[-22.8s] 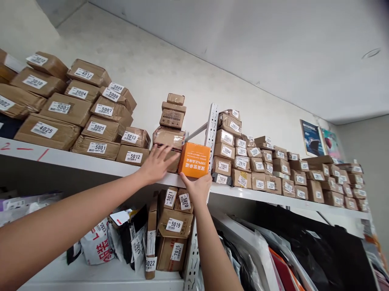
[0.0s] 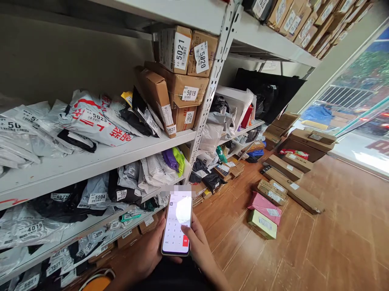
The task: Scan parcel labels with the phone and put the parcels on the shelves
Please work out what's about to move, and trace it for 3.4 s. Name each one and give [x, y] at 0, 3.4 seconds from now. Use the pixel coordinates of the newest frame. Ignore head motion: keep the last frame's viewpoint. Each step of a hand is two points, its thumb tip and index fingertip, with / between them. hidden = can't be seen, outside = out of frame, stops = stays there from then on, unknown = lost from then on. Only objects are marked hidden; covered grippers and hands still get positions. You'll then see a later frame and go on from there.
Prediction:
smartphone: [177, 222] [175, 159]
right hand: [183, 226]/[180, 210] [173, 153]/[171, 154]

